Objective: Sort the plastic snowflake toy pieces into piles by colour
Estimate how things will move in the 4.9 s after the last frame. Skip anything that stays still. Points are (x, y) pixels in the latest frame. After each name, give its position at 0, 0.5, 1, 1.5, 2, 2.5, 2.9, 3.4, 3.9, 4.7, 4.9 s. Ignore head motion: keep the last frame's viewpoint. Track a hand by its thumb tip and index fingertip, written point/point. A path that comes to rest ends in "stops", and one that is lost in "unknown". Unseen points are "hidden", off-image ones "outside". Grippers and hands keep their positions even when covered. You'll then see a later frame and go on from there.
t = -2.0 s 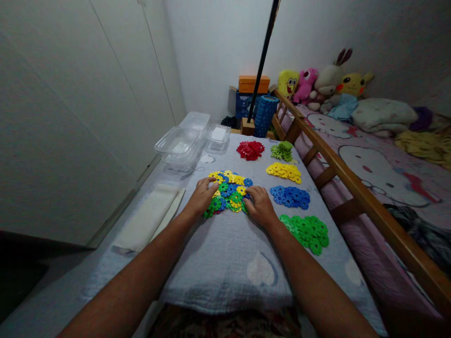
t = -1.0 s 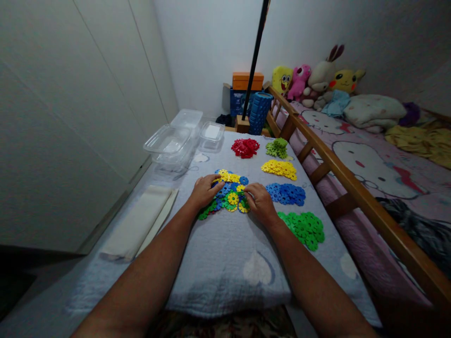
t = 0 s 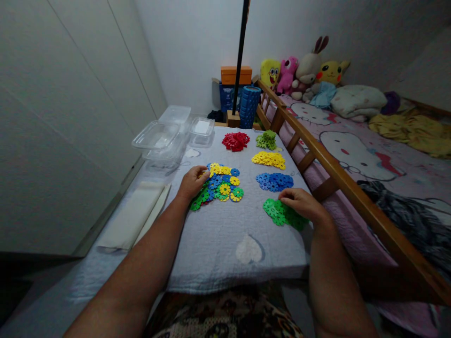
green snowflake piece: (237, 193) (237, 193) (238, 193) (271, 191) (289, 206) hidden hidden hidden hidden hidden hidden
yellow snowflake piece: (235, 181) (235, 181) (235, 181) (235, 181) (235, 181) (235, 181) (234, 181) (252, 167) (277, 160) hidden hidden
right hand: (281, 200)/(279, 204) (250, 195)/(247, 193) (241, 192)/(240, 191) (274, 187)/(271, 187) (290, 203)/(286, 205) (254, 191)/(251, 189) (235, 186)/(232, 182) (255, 167)/(252, 169) (276, 156)/(277, 156) (239, 178)/(234, 173) (236, 179)/(232, 172)

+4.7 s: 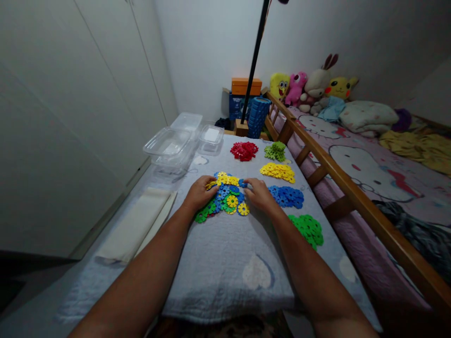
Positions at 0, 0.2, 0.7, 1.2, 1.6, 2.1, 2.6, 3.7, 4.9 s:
blue snowflake piece: (242, 183) (241, 184) (248, 188) (284, 190) hidden hidden hidden hidden hidden
yellow snowflake piece: (243, 208) (243, 208) (243, 208) (243, 208) (243, 208) (243, 209) (247, 203) (282, 170) hidden
right hand: (247, 189)/(241, 183) (244, 190)/(239, 182) (252, 185)/(249, 186) (286, 185)/(281, 184) (283, 185)/(278, 183) (243, 214)/(244, 205) (250, 203)/(251, 202) (280, 169)/(280, 168) (241, 181)/(239, 179)

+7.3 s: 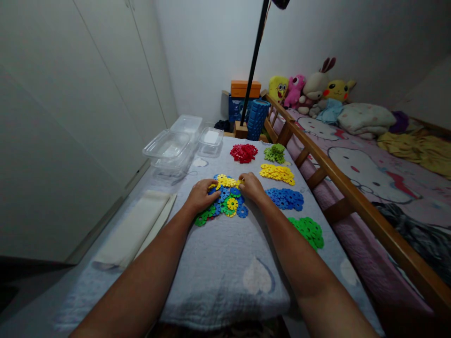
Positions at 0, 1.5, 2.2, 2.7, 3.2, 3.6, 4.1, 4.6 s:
small bunch of yellow snowflake pieces: (237, 183) (235, 188) (235, 188) (265, 170) (276, 171) hidden hidden hidden
left hand: (220, 192)/(219, 184) (230, 199)/(233, 193) (225, 191)/(223, 183) (226, 193)/(224, 184) (229, 196)/(229, 188) (230, 196)/(227, 185) stops
right hand: (241, 185)/(238, 181) (237, 190)/(234, 184) (241, 187)/(243, 185) (266, 170)/(267, 169) (277, 169)/(277, 169) (256, 175)/(254, 174) (231, 189)/(230, 182) (235, 183)/(238, 185)

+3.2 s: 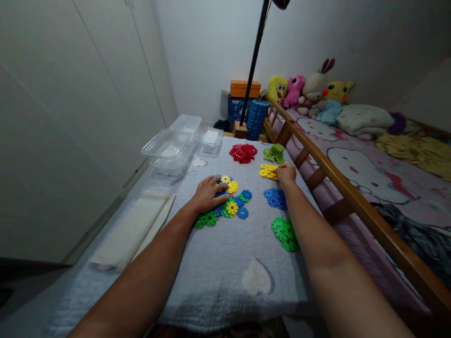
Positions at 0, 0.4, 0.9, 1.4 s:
left hand: (229, 196)/(229, 188) (230, 196)/(227, 185) stops
right hand: (277, 169)/(277, 169) (256, 175)/(253, 175) (231, 189)/(230, 182) (235, 183)/(237, 186)

